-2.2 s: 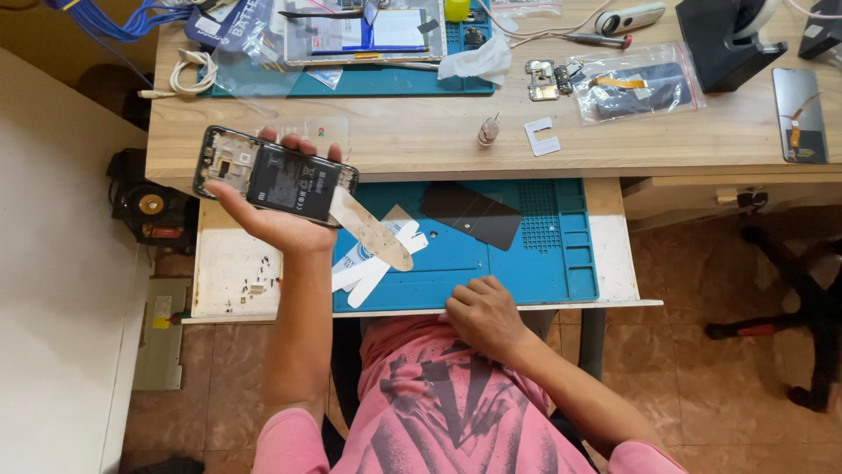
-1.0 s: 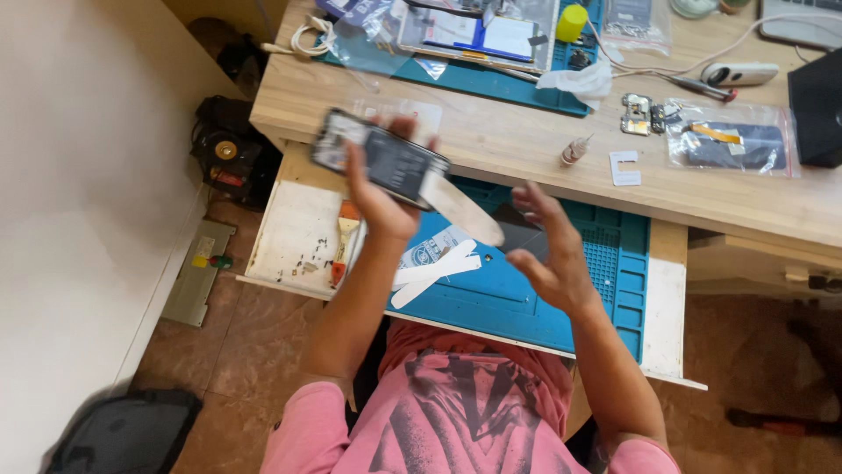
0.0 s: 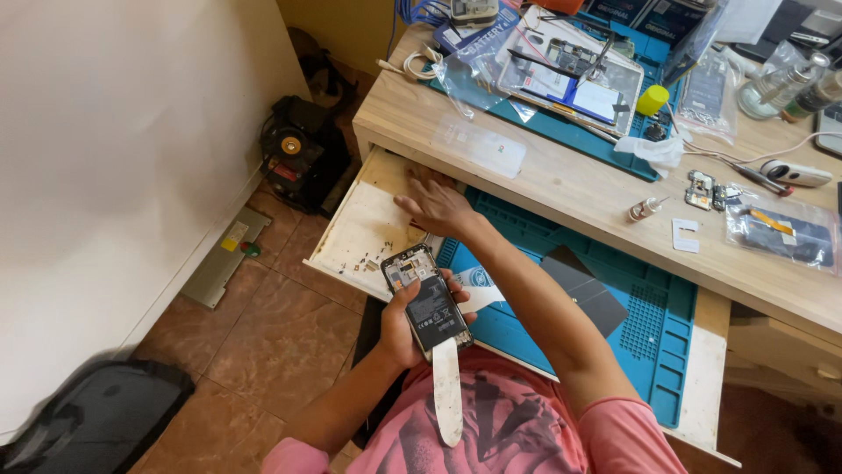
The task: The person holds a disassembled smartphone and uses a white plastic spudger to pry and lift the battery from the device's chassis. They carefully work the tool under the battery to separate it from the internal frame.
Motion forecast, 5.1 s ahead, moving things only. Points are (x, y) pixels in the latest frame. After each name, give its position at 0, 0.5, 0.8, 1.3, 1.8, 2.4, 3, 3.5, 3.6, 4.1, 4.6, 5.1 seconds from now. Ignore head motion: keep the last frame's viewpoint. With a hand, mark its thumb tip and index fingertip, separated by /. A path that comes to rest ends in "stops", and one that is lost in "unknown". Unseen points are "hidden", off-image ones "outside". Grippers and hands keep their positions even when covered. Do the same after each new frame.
disassembled smartphone: (426, 302) (409, 294) (397, 287) (431, 219) (574, 219) (593, 206) (577, 193) (568, 204) (567, 204) (561, 200) (570, 204) (561, 206)
white plastic spudger: (447, 391) (436, 379) (428, 367) (474, 295) (589, 302) (584, 284) (589, 271) (584, 282) (584, 282) (587, 276) (596, 280) (593, 281)
flat black battery with printed text: (432, 178) (402, 177) (398, 184) stops
left hand: (415, 282)/(450, 274) (398, 277)/(432, 264) (385, 270)/(418, 256) (423, 200)/(451, 184) (533, 188)/(599, 195) (601, 226)/(599, 201) (575, 200)/(577, 181) (551, 197)/(590, 212) (550, 195)/(592, 215) (544, 192)/(581, 200) (548, 193)/(592, 207) (535, 194)/(581, 204)
right hand: (390, 193)/(401, 176) (393, 223)/(401, 192) (418, 222)/(420, 189) (540, 261)/(528, 246) (601, 260)/(594, 250) (634, 249)/(630, 236) (598, 257)/(596, 252) (590, 266)/(583, 263) (592, 268)/(581, 264) (591, 260)/(585, 252) (600, 258)/(589, 257) (595, 261)/(588, 259)

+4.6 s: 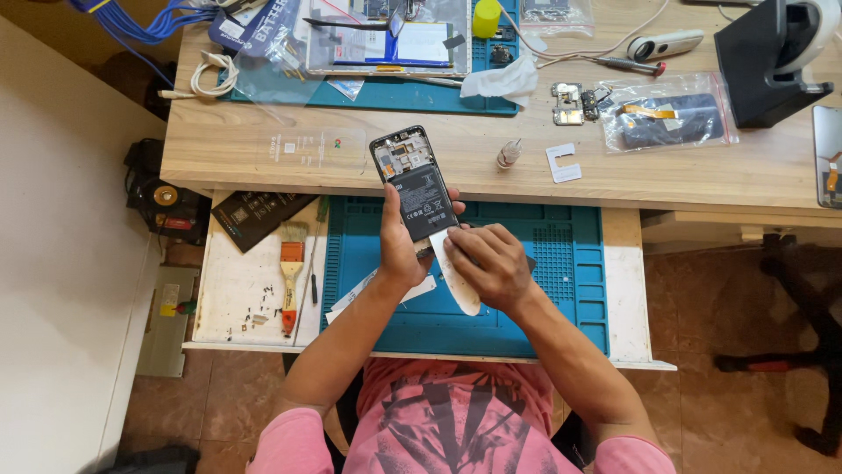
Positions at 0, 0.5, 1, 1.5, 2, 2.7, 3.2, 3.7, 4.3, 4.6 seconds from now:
disassembled smartphone: (414, 188) (410, 191) (415, 191) (394, 189) stops
white plastic spudger: (455, 273) (452, 275) (451, 275) (442, 251) (436, 239) (425, 242) (432, 242) stops
left hand: (384, 187)/(441, 180) (375, 190)/(433, 179) (374, 192)/(437, 182) (364, 203)/(413, 174) (370, 208)/(415, 181) (362, 213)/(411, 185) (365, 217)/(419, 186) (365, 217)/(417, 187) stops
right hand: (450, 248)/(442, 249) (446, 253)/(442, 251) (443, 255)/(437, 253) (416, 278)/(445, 232) (439, 246)/(435, 245) (424, 249)/(422, 248) (424, 250)/(422, 249) (428, 246)/(428, 245) stops

